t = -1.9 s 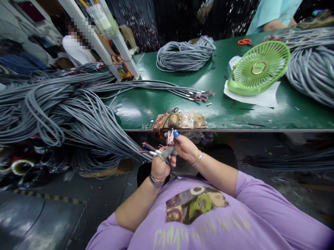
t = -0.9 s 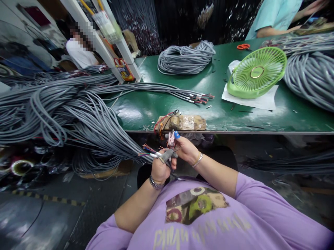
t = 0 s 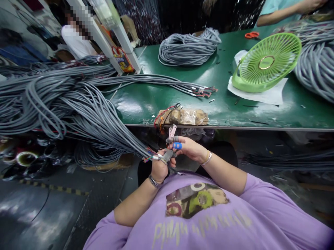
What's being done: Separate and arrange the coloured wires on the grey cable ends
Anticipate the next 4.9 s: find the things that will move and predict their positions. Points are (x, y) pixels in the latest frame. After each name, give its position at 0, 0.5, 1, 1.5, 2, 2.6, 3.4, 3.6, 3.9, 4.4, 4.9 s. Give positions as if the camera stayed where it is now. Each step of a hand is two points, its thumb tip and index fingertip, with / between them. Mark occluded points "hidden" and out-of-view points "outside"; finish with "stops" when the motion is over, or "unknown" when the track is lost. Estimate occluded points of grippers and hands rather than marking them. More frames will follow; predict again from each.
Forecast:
bunch of grey cables with coloured wire ends: (157, 157) (157, 159) (154, 156) (155, 149) (156, 148) (155, 152) (157, 151) (156, 152) (154, 153) (153, 154) (157, 151)
left hand: (171, 151)/(173, 156) (171, 151)/(172, 155) (168, 148)/(172, 153) (171, 143)/(174, 147) (172, 143)/(175, 148) (171, 147)/(174, 152) (172, 145)/(175, 150) (171, 146)/(174, 150) (169, 147)/(173, 152) (169, 147)/(173, 152) (172, 145)/(174, 150)
right hand: (173, 144)/(169, 143) (170, 148)/(172, 143) (180, 127)/(174, 137) (176, 123)/(168, 132) (175, 123)/(166, 133) (176, 123)/(168, 132) (174, 124)/(169, 131) (175, 124)/(169, 131) (177, 123)/(170, 130) (173, 126)/(169, 133) (175, 123)/(168, 130)

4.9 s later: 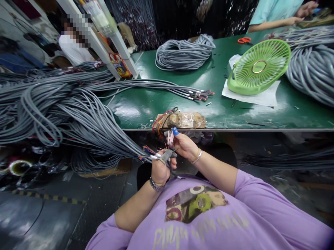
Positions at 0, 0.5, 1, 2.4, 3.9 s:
right hand: (173, 127)/(167, 134) (172, 129)/(167, 136) (173, 126)/(167, 135) (174, 126)/(168, 135) (174, 152)/(175, 152)

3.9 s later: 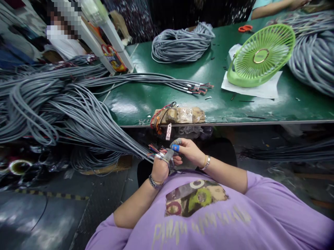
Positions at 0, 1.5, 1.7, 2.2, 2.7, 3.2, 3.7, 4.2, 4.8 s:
bunch of grey cables with coloured wire ends: (158, 156) (153, 159) (153, 159) (151, 158) (153, 154) (156, 151) (152, 158) (154, 151) (155, 151)
left hand: (174, 149)/(176, 156) (167, 150)/(173, 156) (165, 149)/(171, 154) (162, 148)/(167, 153) (168, 148)/(172, 154) (170, 146)/(173, 152) (166, 151)/(172, 156) (169, 146)/(172, 152) (170, 147)/(173, 152)
right hand: (173, 148)/(174, 148) (168, 148)/(171, 148) (167, 149)/(171, 148) (168, 152)/(173, 151) (170, 129)/(170, 137) (172, 122)/(165, 132) (175, 121)/(165, 134) (173, 125)/(171, 134) (174, 121)/(165, 130)

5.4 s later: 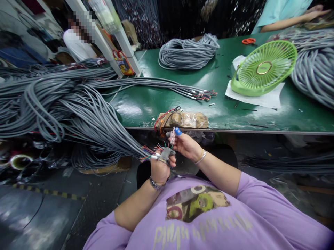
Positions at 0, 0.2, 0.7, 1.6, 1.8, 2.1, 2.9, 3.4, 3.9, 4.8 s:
bunch of grey cables with coloured wire ends: (156, 156) (157, 155) (154, 160) (155, 160) (152, 159) (158, 157) (163, 158) (149, 161) (155, 163) (156, 160)
left hand: (169, 148)/(171, 153) (171, 148)/(173, 153) (166, 152)/(168, 155) (166, 151)/(166, 153) (163, 147)/(161, 149) (167, 145)/(163, 145) (169, 150)/(166, 150) (162, 154)/(165, 159) (168, 159)/(169, 164) (170, 155)/(173, 152)
right hand: (175, 128)/(169, 135) (174, 128)/(168, 133) (179, 125)/(169, 136) (179, 126)/(170, 134) (176, 126)/(169, 134) (178, 127)/(171, 137) (177, 125)/(169, 134) (179, 136)/(175, 143) (170, 153)/(171, 155) (190, 145)/(192, 148)

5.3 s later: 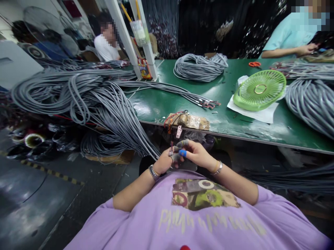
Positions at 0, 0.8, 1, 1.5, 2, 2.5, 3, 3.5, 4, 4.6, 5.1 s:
bunch of grey cables with coloured wire ends: (170, 153) (167, 153) (173, 157) (163, 149) (168, 151) (165, 151) (167, 153) stops
left hand: (183, 156)/(183, 154) (181, 154)/(177, 163) (183, 158)/(179, 164) (174, 146)/(175, 152) (179, 150)/(179, 158) (176, 149)/(176, 158) (177, 152)/(177, 161) (174, 152)/(174, 161) (174, 151)/(175, 160) (178, 155)/(176, 166) (177, 154)/(176, 164)
right hand: (180, 152)/(178, 148) (177, 150)/(180, 150) (177, 150)/(181, 151) (179, 150)/(182, 152) (179, 144)/(182, 147) (179, 147)/(181, 149) (179, 144)/(176, 148) (175, 150)/(177, 151) (174, 149)/(176, 150) (173, 148)/(178, 150) (175, 151)/(175, 151)

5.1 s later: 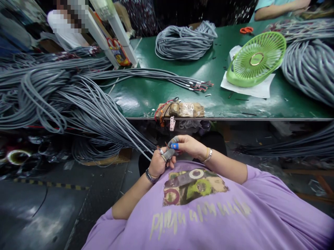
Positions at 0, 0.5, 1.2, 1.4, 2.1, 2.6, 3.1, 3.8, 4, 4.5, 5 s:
bunch of grey cables with coloured wire ends: (162, 152) (162, 151) (161, 151) (161, 151) (163, 151) (162, 151) (162, 150) (160, 142) (160, 136) (163, 135) (161, 139)
left hand: (174, 149)/(174, 159) (172, 148)/(174, 158) (172, 148)/(172, 156) (172, 147)/(173, 156) (174, 149)/(174, 160) (173, 147)/(173, 157) (172, 146)/(173, 156) (171, 141)/(172, 147) (171, 137)/(172, 144) (174, 137)/(175, 143) (174, 138)/(176, 145)
right hand: (171, 147)/(171, 146) (171, 146)/(171, 145) (171, 144)/(171, 144) (169, 145)/(172, 145) (170, 146)/(170, 144) (171, 141)/(174, 142) (172, 144)/(174, 143) (175, 120)/(172, 129) (174, 119)/(173, 128) (175, 114)/(168, 124) (177, 115)/(167, 126)

